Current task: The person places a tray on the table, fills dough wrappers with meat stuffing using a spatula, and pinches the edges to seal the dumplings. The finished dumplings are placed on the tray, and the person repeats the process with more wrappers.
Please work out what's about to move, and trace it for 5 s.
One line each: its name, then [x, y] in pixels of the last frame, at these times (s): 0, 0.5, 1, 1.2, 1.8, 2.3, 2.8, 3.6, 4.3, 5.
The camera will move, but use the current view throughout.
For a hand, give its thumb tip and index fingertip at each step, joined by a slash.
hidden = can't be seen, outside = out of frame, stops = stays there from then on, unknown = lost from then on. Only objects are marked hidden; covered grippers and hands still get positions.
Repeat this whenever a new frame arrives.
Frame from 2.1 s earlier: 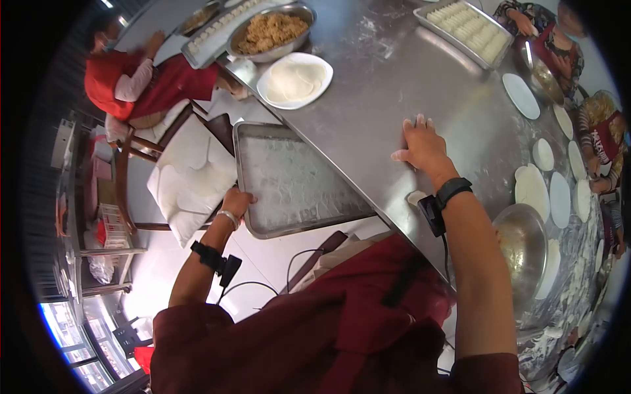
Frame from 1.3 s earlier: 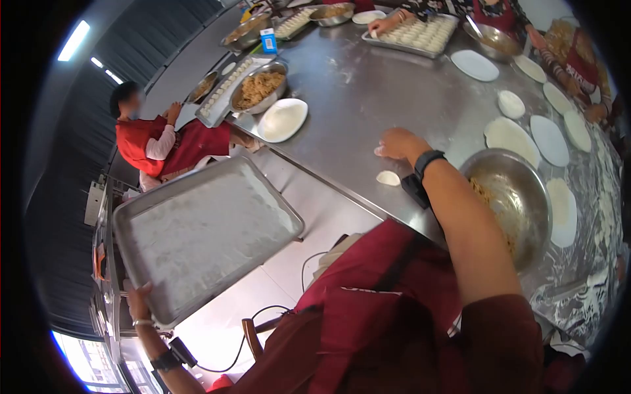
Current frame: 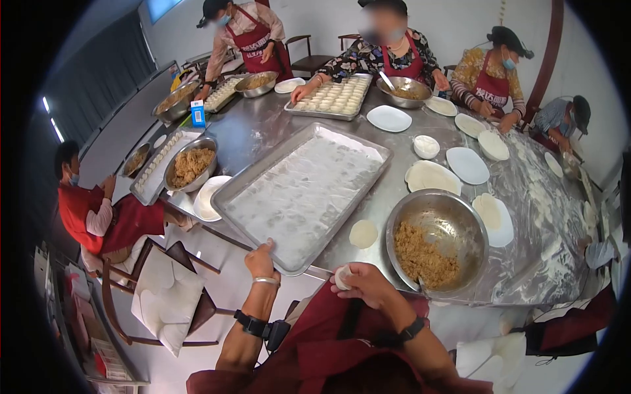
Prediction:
large floured metal tray: [302, 194] [312, 206] stops
filled dumpling: [342, 278] [366, 270] [394, 252] [395, 262] [392, 281] [389, 281] [396, 262] [400, 260] [398, 261] [395, 270]
left hand: [270, 239]/[269, 240] [288, 269]/[293, 278] [380, 228]/[410, 233] [396, 267]/[408, 250] [393, 279]/[406, 262] [390, 279]/[400, 264] [381, 248]/[403, 247] [390, 254]/[409, 241] [390, 253]/[408, 239] [382, 243]/[411, 254]
right hand: [340, 278]/[333, 273] [362, 274]/[361, 258] [388, 259]/[398, 235] [392, 271]/[402, 247] [388, 274]/[391, 266] [381, 280]/[385, 263] [390, 260]/[394, 247] [394, 261]/[407, 235] [405, 257]/[410, 249] [396, 269]/[399, 258]

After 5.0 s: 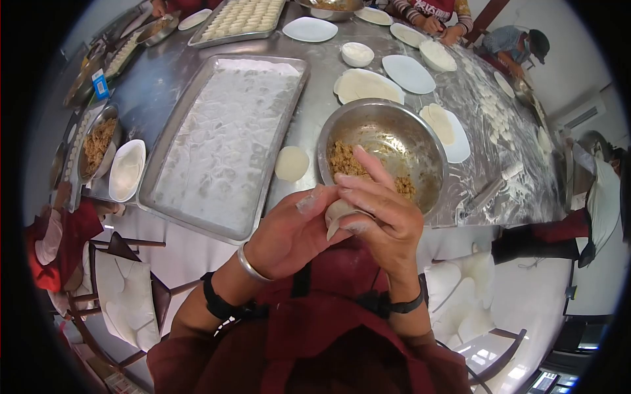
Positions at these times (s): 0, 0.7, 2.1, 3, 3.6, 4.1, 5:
filled dumpling: [339, 214] [349, 201] [331, 200] [236, 222] [235, 222] [247, 218] [247, 218]
left hand: [312, 185]/[359, 190] [322, 194]/[354, 182] [311, 178]/[349, 177] [229, 222]/[242, 210] [231, 221]/[237, 207] [186, 220]/[201, 222] [228, 239]/[254, 257]
right hand: [341, 217]/[342, 200] [350, 205]/[350, 192] [315, 208]/[335, 173] [310, 252]/[304, 243] [295, 221]/[292, 209] [275, 184]/[282, 153] [300, 241]/[295, 235]

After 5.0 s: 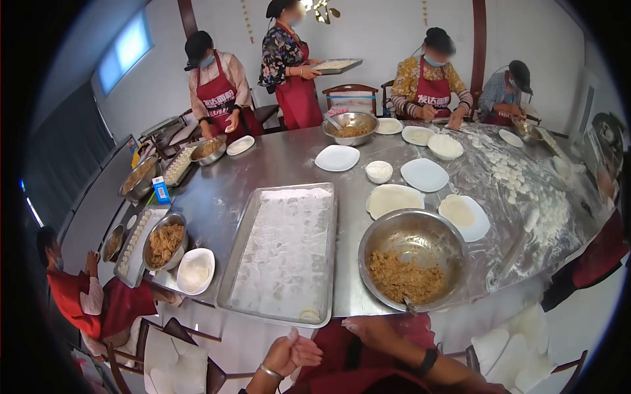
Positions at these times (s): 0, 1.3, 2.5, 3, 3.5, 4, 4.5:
dough dumpling wrapper: hidden [352, 308] [357, 292] [363, 280] [364, 284] [371, 295] [369, 297]
flat metal spatula: [409, 305] [424, 283] [413, 267] [373, 295] [374, 298] [400, 291] [407, 287]
left hand: [291, 328]/[312, 342] [349, 302]/[357, 294] [343, 282]/[357, 276] [334, 267]/[362, 263] [334, 271]/[362, 267] [344, 279]/[370, 275] [343, 281]/[369, 278]
right hand: [349, 327]/[346, 324] [426, 282]/[427, 277] [424, 262]/[420, 260] [379, 314]/[376, 306] [390, 314]/[387, 307] [417, 284]/[412, 281] [427, 280]/[422, 276]

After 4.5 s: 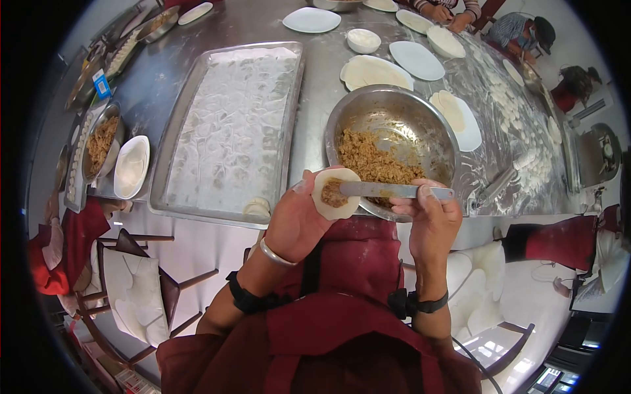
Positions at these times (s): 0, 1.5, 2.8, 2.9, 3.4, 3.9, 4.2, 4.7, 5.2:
dough dumpling wrapper: [336, 193] [366, 189] [368, 176] [371, 180] [362, 189] [360, 193] [366, 196] [362, 197] [365, 183]
left hand: [305, 170]/[343, 168] [350, 184]/[374, 174] [364, 189]/[365, 156] [365, 189]/[370, 159] [362, 197]/[366, 167] [360, 203]/[367, 175] [361, 205]/[369, 171] [350, 210]/[371, 174] [366, 201]/[368, 167]
right hand: [425, 189]/[417, 181] [375, 195]/[381, 184] [381, 187]/[390, 162] [379, 188]/[389, 162] [376, 196]/[382, 182] [371, 203]/[378, 185] [371, 204]/[377, 179] [370, 205]/[376, 191] [378, 198]/[385, 181]

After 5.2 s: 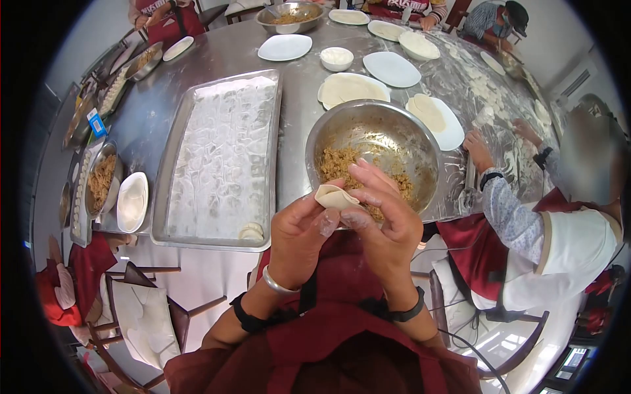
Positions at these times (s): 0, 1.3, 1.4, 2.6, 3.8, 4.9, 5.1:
dough dumpling wrapper: [335, 198] [336, 207] [330, 208] [351, 208] [344, 220] [359, 193] [375, 183]
left hand: [337, 214]/[339, 182] [328, 220]/[331, 185] [329, 216]/[327, 181] [348, 221]/[354, 190] [340, 233]/[342, 183] [364, 195]/[361, 174] [379, 183]/[377, 165]
right hand: [348, 210]/[353, 193] [347, 218]/[354, 194] [365, 214]/[373, 192] [353, 215]/[361, 201] [337, 236]/[341, 207] [432, 180]/[452, 168] [416, 178]/[433, 160]

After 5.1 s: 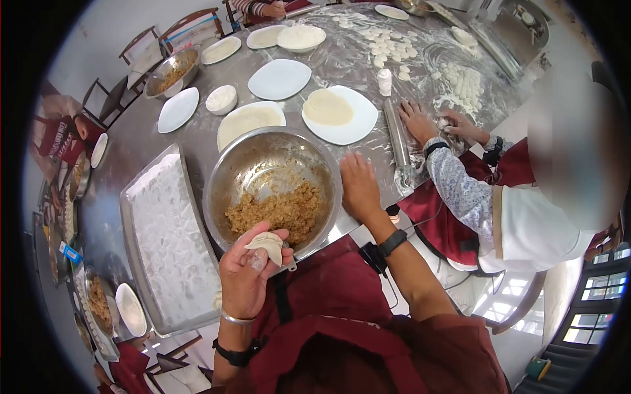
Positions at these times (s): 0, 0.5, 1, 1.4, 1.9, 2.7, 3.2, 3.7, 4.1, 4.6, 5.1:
dough dumpling wrapper: [266, 246] [292, 234] [299, 229] [280, 242] [286, 257] [277, 279] [265, 266] [257, 268] [260, 266] [267, 271] [269, 277]
left hand: [265, 250]/[265, 223] [289, 238]/[289, 208] [299, 244]/[293, 209] [283, 257]/[279, 219] [280, 257]/[276, 223] [273, 277]/[268, 246] [271, 274]/[264, 250] [235, 264]/[257, 239] [243, 270]/[256, 239] [251, 268]/[264, 240] [245, 265]/[276, 252]
right hand: [339, 184]/[347, 159] [335, 190]/[330, 167] [302, 246]/[300, 223] [286, 249]/[281, 239] [275, 253]/[270, 244] [265, 279]/[254, 265] [259, 283]/[243, 257] [250, 279]/[241, 245] [266, 274]/[259, 244] [273, 269]/[267, 255] [273, 278]/[266, 266]

